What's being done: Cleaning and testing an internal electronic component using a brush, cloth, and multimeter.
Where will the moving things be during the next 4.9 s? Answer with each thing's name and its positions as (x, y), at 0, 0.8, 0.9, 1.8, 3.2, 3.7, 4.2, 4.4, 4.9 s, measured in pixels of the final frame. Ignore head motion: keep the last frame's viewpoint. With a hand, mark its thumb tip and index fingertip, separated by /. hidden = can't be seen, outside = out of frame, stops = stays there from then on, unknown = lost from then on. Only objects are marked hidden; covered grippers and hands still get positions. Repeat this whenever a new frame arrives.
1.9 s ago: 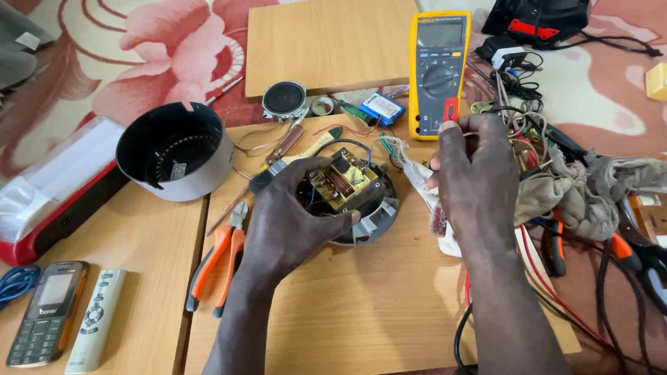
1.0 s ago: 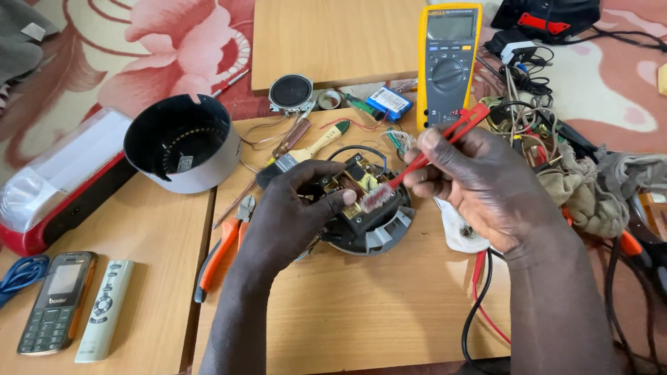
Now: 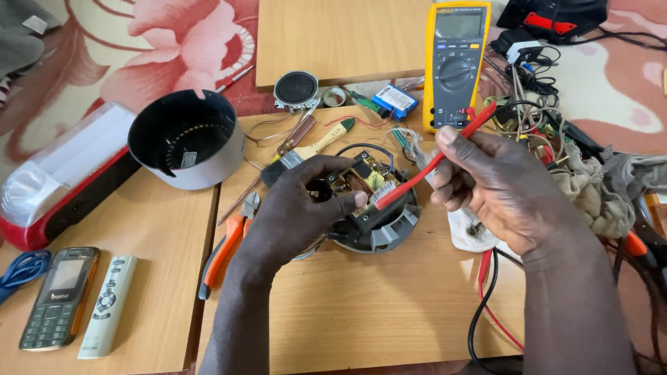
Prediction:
electric motor assembly on round grey base: (368, 202) (369, 202) (369, 202) (368, 202) (366, 201) (385, 205) (372, 203) stops
red toothbrush: (432, 164) (451, 167) (464, 178) (405, 147) stops
stained white cloth: (463, 221) (463, 221) (463, 221) (497, 165) (452, 155) stops
wooden paintbrush with green tip: (307, 151) (307, 151) (307, 151) (307, 151) (303, 129) (449, 113) (441, 156) (409, 174) (420, 171)
left hand: (365, 198)/(360, 169) (368, 207)/(359, 169) (368, 205)/(361, 168) (368, 206)/(359, 167) (275, 166)/(272, 154) (386, 177)/(386, 154) (369, 172)/(372, 153) stops
right hand: (442, 137)/(442, 154) (450, 128)/(455, 160) (459, 133)/(464, 169) (549, 133)/(534, 127) (461, 128)/(460, 112) (427, 117)/(415, 131) (412, 160)/(407, 166) (382, 184)/(410, 199) (391, 179)/(392, 186)

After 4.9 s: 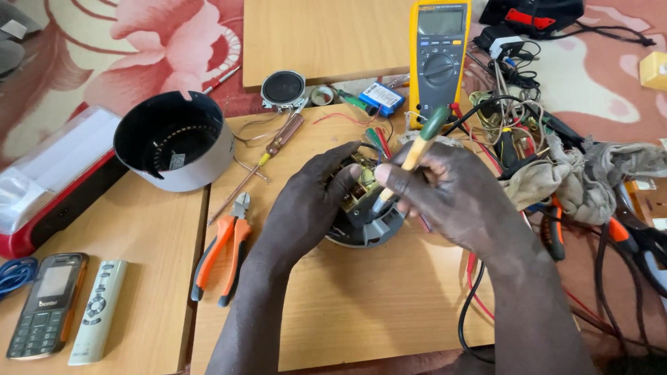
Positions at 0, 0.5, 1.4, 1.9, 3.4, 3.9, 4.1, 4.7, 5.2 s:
wooden paintbrush with green tip: (407, 166) (393, 178) (381, 182) (484, 121) (413, 154) (397, 180) (393, 184) (463, 131) (413, 153)
right hand: (379, 174)/(381, 182) (371, 185)/(377, 195) (361, 189)/(365, 190) (457, 111)/(442, 126) (395, 145)/(391, 165) (370, 188)/(376, 194) (372, 188)/(381, 189) (436, 128)/(433, 131) (387, 157)/(380, 166)

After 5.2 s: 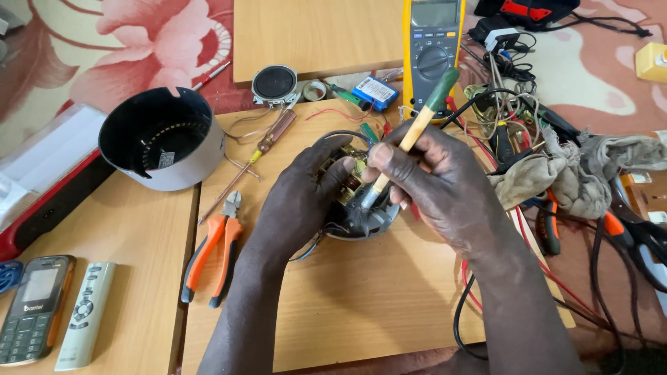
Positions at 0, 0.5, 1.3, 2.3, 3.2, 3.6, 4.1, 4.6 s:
wooden paintbrush with green tip: (403, 148) (407, 148) (386, 180) (449, 122) (379, 159) (389, 164) (387, 172) (386, 170)
right hand: (376, 152)/(370, 162) (391, 144)/(385, 157) (365, 184)/(370, 179) (426, 110)/(424, 121) (354, 154)/(364, 168) (366, 161)/(370, 170) (367, 169)/(371, 175) (365, 167)/(369, 172)

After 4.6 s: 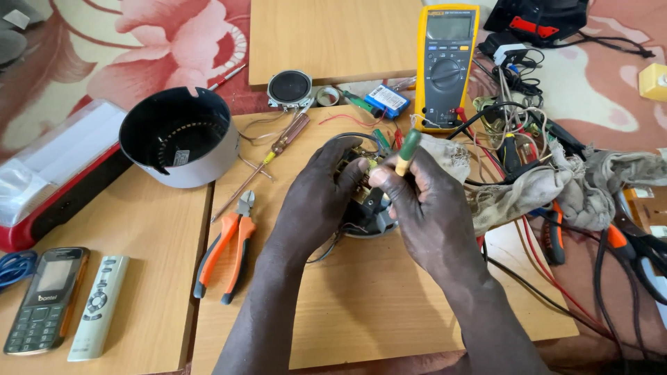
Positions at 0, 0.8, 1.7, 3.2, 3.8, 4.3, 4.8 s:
electric motor assembly on round grey base: (366, 192) (365, 191) (363, 190) (372, 189) (370, 190) (381, 194) (371, 190)
wooden paintbrush with green tip: (398, 174) (414, 157) (419, 156) (456, 132) (476, 126) (456, 114) (438, 134)
left hand: (364, 161)/(361, 146) (362, 161)/(359, 145) (362, 163)/(360, 144) (352, 158)/(360, 143) (355, 159)/(359, 144) (359, 174)/(375, 149) (356, 150)/(354, 140)
right hand: (379, 170)/(381, 176) (391, 151)/(393, 162) (408, 132)/(388, 161) (436, 114)/(429, 126) (481, 99)/(429, 126) (433, 109)/(415, 118) (413, 125)/(409, 144)

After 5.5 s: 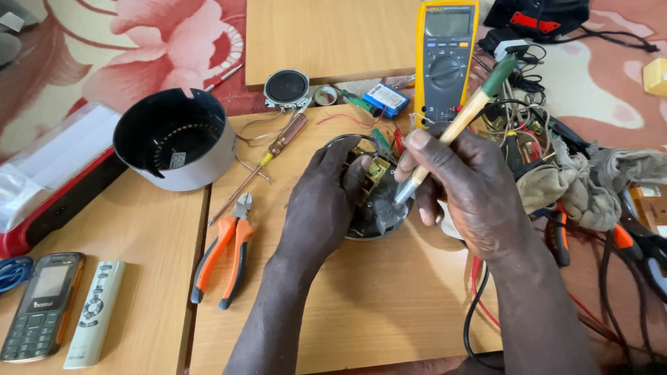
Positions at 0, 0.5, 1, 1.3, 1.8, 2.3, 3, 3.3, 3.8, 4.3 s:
wooden paintbrush with green tip: (446, 139) (403, 170) (409, 159) (412, 158) (452, 140) (428, 143) (408, 159) (400, 179) (398, 174) (413, 156)
left hand: (364, 160)/(358, 140) (363, 163)/(362, 139) (362, 160)/(371, 148) (364, 161)/(370, 150) (377, 229)/(363, 141) (366, 221)/(373, 146) (365, 214)/(370, 143) (366, 215)/(373, 145) (365, 213)/(371, 144) (370, 218)/(371, 145)
right hand: (413, 138)/(404, 169) (379, 172)/(372, 196) (386, 158)/(383, 181) (386, 157)/(386, 178) (438, 122)/(435, 122) (406, 132)/(404, 141) (379, 160)/(387, 167) (372, 183)/(386, 187) (373, 174)/(377, 181) (386, 157)/(394, 162)

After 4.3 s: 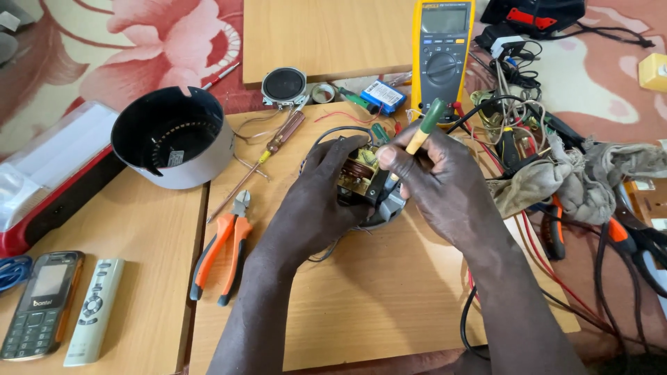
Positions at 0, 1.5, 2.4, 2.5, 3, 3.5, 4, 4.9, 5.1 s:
wooden paintbrush with green tip: (410, 151) (407, 149) (413, 142) (406, 145) (401, 151) (515, 111) (504, 103) (470, 124) (449, 137)
left hand: (366, 213)/(368, 141) (363, 211)/(367, 140) (356, 212)/(365, 139) (363, 210)/(365, 139) (364, 208)/(369, 140) (365, 217)/(367, 141) (361, 192)/(346, 131) (409, 195)/(348, 129) (386, 184)/(342, 136)
right hand: (383, 152)/(390, 158) (381, 145)/(386, 154) (387, 141)/(389, 153) (381, 141)/(385, 156) (374, 148)/(376, 162) (517, 85)/(473, 100) (484, 87)/(464, 94) (480, 90)/(456, 93) (440, 106)/(434, 110)

